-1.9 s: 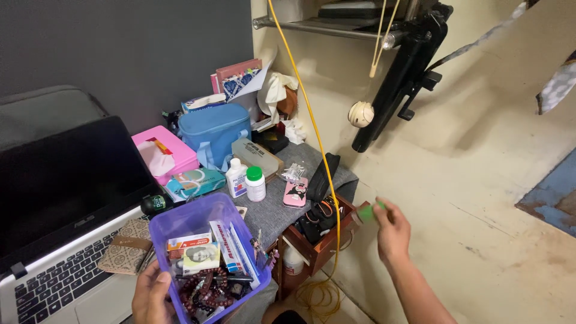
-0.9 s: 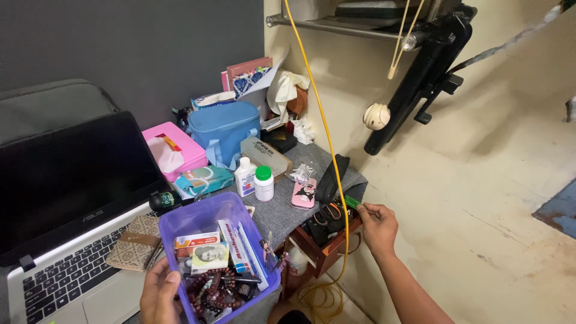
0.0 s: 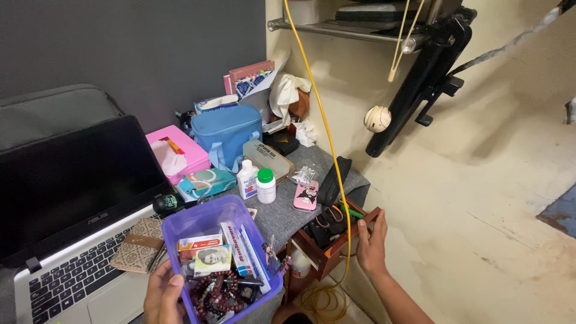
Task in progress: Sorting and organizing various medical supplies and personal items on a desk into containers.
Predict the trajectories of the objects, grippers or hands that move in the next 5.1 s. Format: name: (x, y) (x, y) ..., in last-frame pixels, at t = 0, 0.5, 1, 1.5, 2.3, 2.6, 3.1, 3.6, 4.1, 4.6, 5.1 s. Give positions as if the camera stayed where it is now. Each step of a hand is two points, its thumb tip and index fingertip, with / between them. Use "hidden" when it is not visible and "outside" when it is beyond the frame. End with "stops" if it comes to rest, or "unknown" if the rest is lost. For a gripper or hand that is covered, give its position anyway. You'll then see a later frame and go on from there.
small green item: (354, 213) (349, 208) (340, 206) (343, 207) hidden hidden hidden hidden hidden hidden hidden
wooden drawer: (340, 238) (328, 237) (326, 235) (327, 232) (332, 208) stops
pink cartoon tin: (306, 195) (306, 195) (306, 195) (306, 195) (306, 195) (306, 195) (306, 195) (302, 195) (291, 206) (285, 187) (198, 232)
left hand: (178, 276)/(173, 262) (177, 278)/(172, 262) (176, 279)/(171, 262) (176, 279)/(172, 262) (169, 278)/(169, 262) (166, 278)/(168, 264) (167, 278)/(168, 264) (170, 279)/(169, 264) (167, 276)/(168, 261) stops
right hand: (363, 220)/(384, 210) (352, 212)/(354, 205) (349, 225)/(350, 218) (354, 200)/(364, 199) (349, 219)/(352, 212) (271, 270)/(275, 225) (288, 248)/(264, 226) (278, 213)/(291, 206) (279, 221)/(289, 212) (288, 193)/(275, 185) (202, 233)/(194, 224)

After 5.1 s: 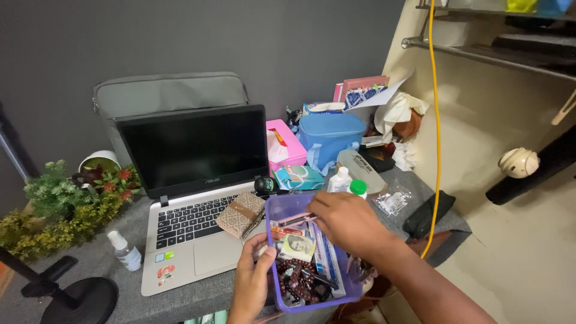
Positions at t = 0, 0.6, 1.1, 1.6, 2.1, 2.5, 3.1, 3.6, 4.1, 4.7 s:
white bottle with green cap: (357, 190) (357, 190) (357, 190) (357, 190) (357, 198) (365, 200) (300, 221) (294, 237) stops
right hand: (317, 222)/(312, 212) (309, 220)/(307, 214) (355, 175)/(349, 170) (397, 213)/(401, 201) (359, 206)/(368, 183) (363, 201)/(378, 184) (317, 235)/(315, 213) (314, 232)/(312, 226) (351, 186)/(347, 160) (363, 181)/(365, 167)

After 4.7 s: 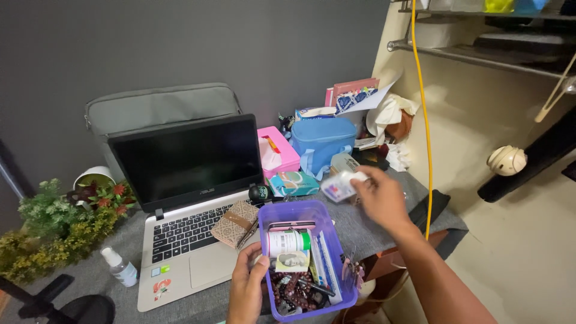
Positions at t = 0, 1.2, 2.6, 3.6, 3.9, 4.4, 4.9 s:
flat white labeled bottle: (342, 185) (289, 225) stops
clear bag of cotton swabs: (393, 201) (393, 201) (402, 172) (286, 255) (302, 274) stops
left hand: (263, 257)/(262, 246) (263, 258)/(263, 246) (264, 256)/(263, 246) (262, 256)/(262, 244) (263, 257)/(263, 245) (263, 259)/(264, 248) (269, 269)/(267, 248)
right hand: (353, 184)/(355, 170) (310, 218)/(314, 212) (398, 196)/(398, 183) (318, 286)/(311, 278) (331, 267)/(330, 253) (339, 313)/(350, 262) unknown

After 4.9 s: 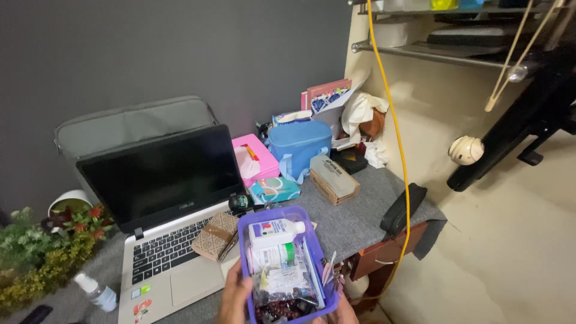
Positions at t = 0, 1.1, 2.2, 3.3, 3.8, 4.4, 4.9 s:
purple plastic container: (286, 267) (351, 130) (388, 147) (395, 172) stops
orange and red sachet: hidden hidden hidden (300, 235) (300, 235) (315, 232) (341, 202)
left hand: (249, 278)/(247, 256) (360, 138)/(326, 131) (390, 156)/(352, 148) (396, 192)/(372, 188) (289, 212)/(291, 208) (284, 231)/(289, 227) (294, 242)/(294, 230)

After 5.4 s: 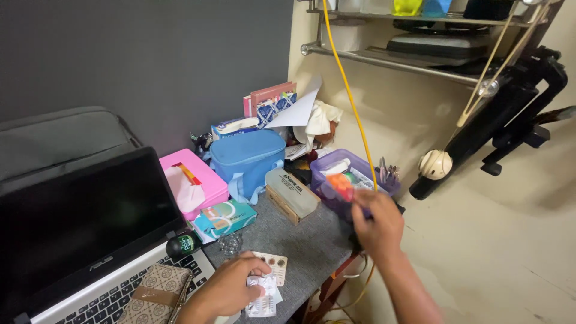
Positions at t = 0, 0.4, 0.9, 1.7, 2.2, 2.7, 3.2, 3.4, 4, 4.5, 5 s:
purple plastic container: (351, 183) (351, 183) (351, 183) (351, 183) (351, 183) (351, 183) (351, 183) (351, 183) (346, 176) (330, 159) (258, 181)
bunch of pill blister packs and cards: (265, 286) (262, 285) (259, 278) (257, 289) (270, 268) (272, 237) (328, 183) (320, 185) (256, 200) stops
left hand: (260, 293)/(267, 271) (257, 285)/(264, 273) (261, 265)/(261, 262) (250, 264)/(257, 241) (252, 272)/(257, 251) (255, 256)/(260, 234) (257, 261)/(261, 252) (256, 262)/(260, 252) (256, 260)/(259, 252) (260, 258)/(259, 238) (238, 246)/(231, 209)
right hand: (355, 202)/(357, 198) (351, 182)/(353, 181) (280, 269)/(282, 258) (263, 316)/(265, 281) (284, 272)/(290, 267) (294, 237)/(301, 220) (342, 184)/(343, 174) (330, 203)/(341, 184) (347, 204)/(356, 195) (331, 197)/(343, 187) (275, 230)/(282, 220)

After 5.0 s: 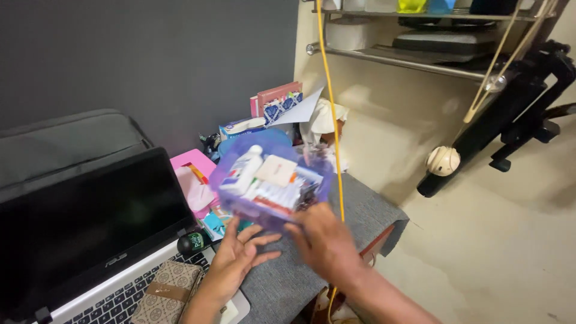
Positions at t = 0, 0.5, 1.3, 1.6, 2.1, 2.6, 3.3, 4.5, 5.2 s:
purple plastic container: (271, 182) (255, 199) (251, 202) (251, 202) (254, 203) (255, 205) (264, 205) (427, 318) (400, 231)
crumpled white tissue: (338, 162) (338, 162) (338, 162) (338, 162) (335, 155) (346, 157) (375, 193) (479, 245) (519, 302)
left hand: (254, 244)/(245, 209) (241, 236)/(239, 214) (238, 234)/(244, 216) (238, 231)/(239, 212) (243, 226)/(233, 204) (245, 228)/(236, 210) (250, 231)/(241, 215) outside/(377, 301) (397, 231)/(370, 229)
right hand: (291, 228)/(297, 219) (274, 266)/(265, 244) (374, 199)/(378, 187) (349, 189)/(356, 163) (335, 168)/(337, 153) (346, 163)/(345, 162) (376, 197)/(370, 192) (470, 249)/(466, 239) (495, 302)/(520, 300)

